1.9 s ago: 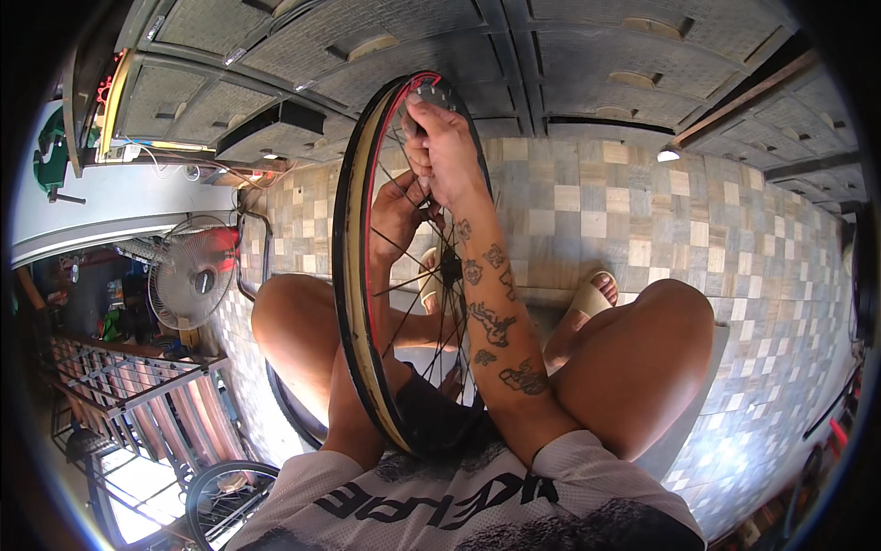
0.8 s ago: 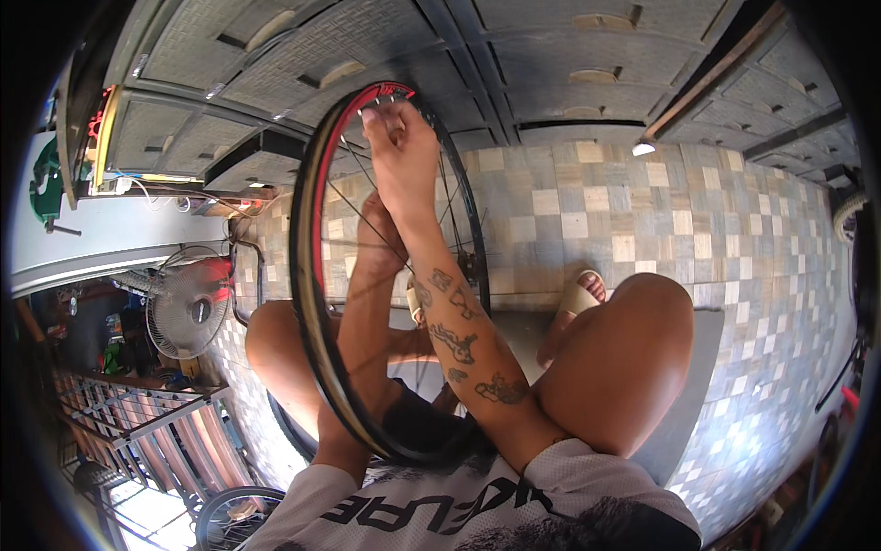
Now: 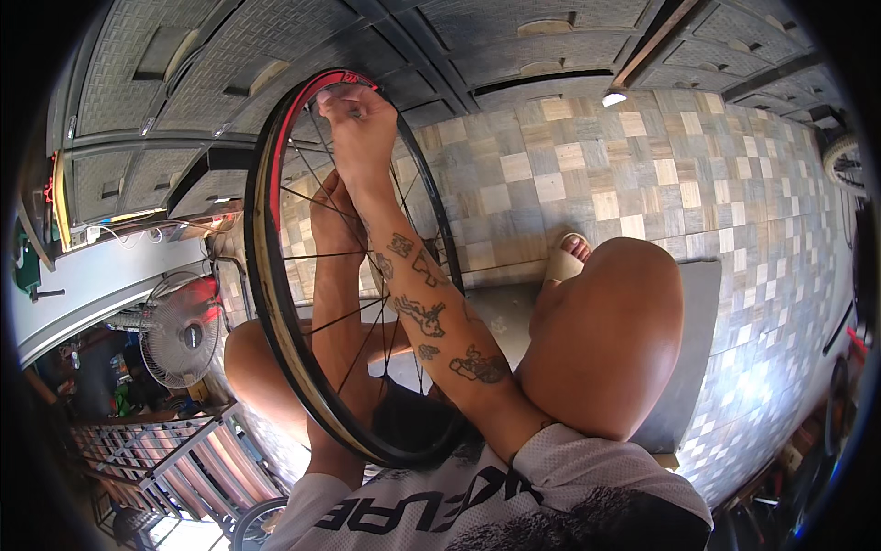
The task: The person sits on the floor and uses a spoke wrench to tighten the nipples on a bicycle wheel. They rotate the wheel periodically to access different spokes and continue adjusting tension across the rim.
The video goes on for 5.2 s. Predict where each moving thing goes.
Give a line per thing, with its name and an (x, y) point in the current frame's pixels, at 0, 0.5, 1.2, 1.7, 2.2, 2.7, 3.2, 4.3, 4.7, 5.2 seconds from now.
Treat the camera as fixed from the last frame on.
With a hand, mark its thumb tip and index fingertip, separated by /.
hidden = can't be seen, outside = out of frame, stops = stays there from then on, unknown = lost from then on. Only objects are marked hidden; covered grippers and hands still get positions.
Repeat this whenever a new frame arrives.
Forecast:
black and red bicycle wheel: (358, 269) (359, 260) (370, 249) stops
left hand: (347, 170)/(356, 165) (359, 172)/(368, 170) (368, 172)/(376, 171) (378, 166)/(388, 168) (375, 162)/(384, 160) (373, 163)/(383, 162) (370, 165)/(380, 159) (376, 169)/(387, 180) (376, 166)/(388, 171) (373, 173)/(387, 172)
right hand: (322, 98)/(324, 102) (323, 98)/(330, 100) (343, 87)/(351, 92) (353, 86)/(352, 95) (361, 80)/(351, 93) stops

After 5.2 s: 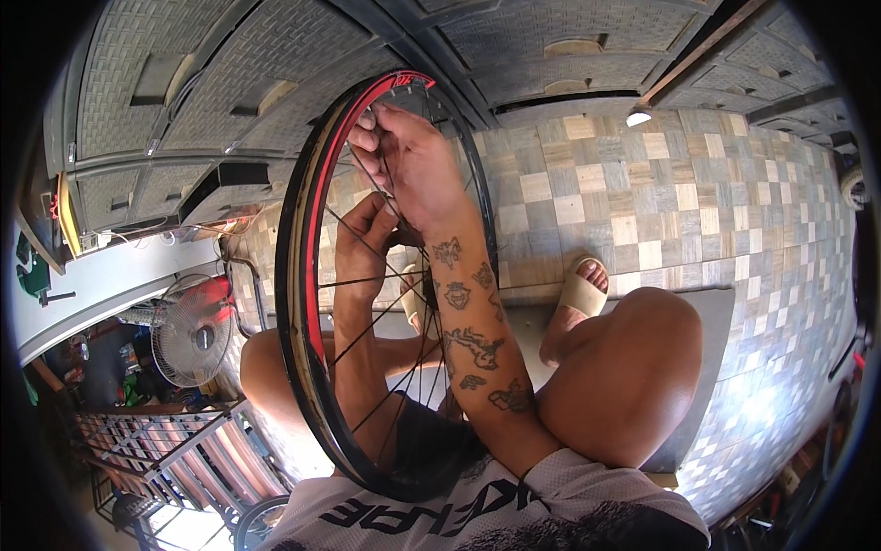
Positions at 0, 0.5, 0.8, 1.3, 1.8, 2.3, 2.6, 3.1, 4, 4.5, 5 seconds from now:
small metal spoke wrench: (377, 129) hidden hidden hidden (374, 187) (359, 171) (361, 165) (356, 161) (356, 169) (358, 162) (356, 159)
left hand: (389, 204)/(404, 201) (391, 228)/(401, 237) (349, 211)/(369, 211) (393, 235)/(408, 213) (385, 233)/(403, 214) (383, 235)/(399, 213) (383, 233)/(401, 210) (392, 243)/(412, 236) (395, 245)/(415, 229) (399, 240)/(415, 231) (396, 243)/(409, 234)
right hand: (382, 108)/(367, 125) (387, 108)/(365, 130) (359, 138)/(361, 140) (347, 156)/(350, 155) (352, 142)/(335, 165) (353, 137)/(332, 156) (356, 141)/(334, 160) (362, 139)/(340, 160) (362, 143)/(342, 164) stops

